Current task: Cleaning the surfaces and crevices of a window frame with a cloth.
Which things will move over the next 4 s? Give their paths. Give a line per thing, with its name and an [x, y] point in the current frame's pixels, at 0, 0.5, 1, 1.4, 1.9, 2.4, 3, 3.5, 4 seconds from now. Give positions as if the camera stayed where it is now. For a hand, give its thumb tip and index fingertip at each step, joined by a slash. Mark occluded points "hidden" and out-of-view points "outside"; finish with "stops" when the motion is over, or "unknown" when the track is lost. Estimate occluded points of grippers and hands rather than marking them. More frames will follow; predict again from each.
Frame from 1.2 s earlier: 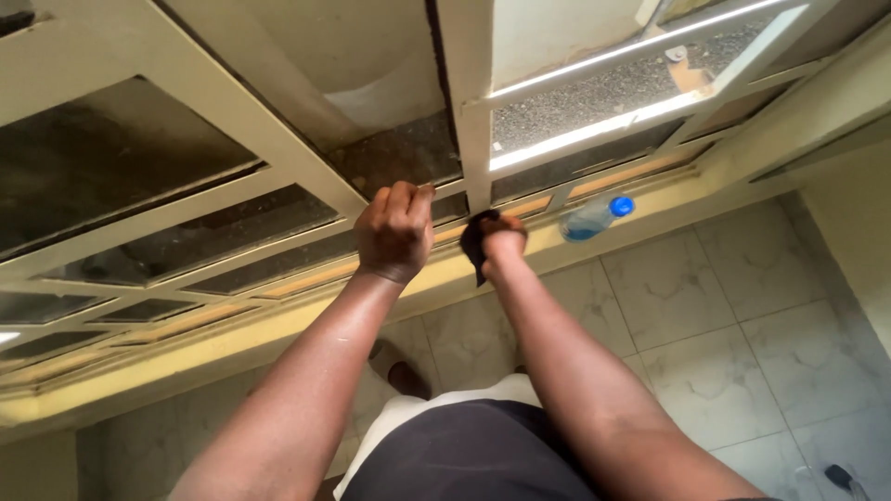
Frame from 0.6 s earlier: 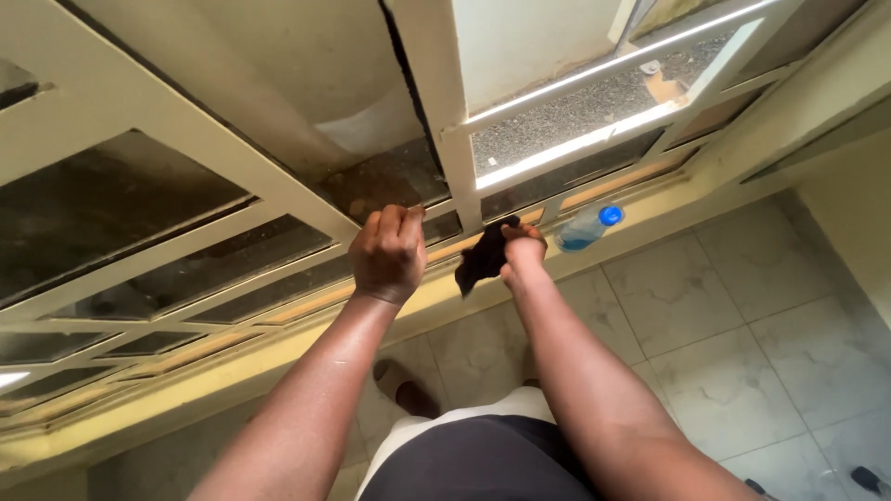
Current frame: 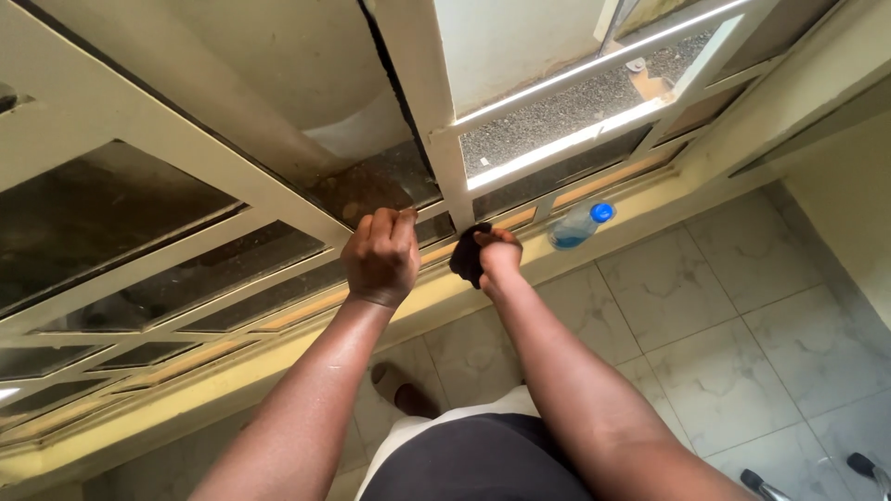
black cloth: [468, 253] [461, 262] [439, 261] [454, 251] [468, 221] [457, 222] [454, 209] stops
left hand: [402, 220]/[410, 215] [408, 225]/[412, 220] [404, 224]/[410, 214] [411, 226]/[417, 213] [410, 233]/[414, 217] [416, 230]/[414, 224] [415, 221]/[412, 217] [418, 228]/[414, 221] [428, 237]/[417, 217]
right hand: [477, 235]/[486, 228] [486, 243]/[488, 236] [444, 247]/[452, 240] [461, 235]/[469, 227] [472, 218]/[477, 215] [461, 205]/[465, 188] [459, 199]/[461, 182] [455, 178]/[460, 162] [461, 173]/[464, 159]

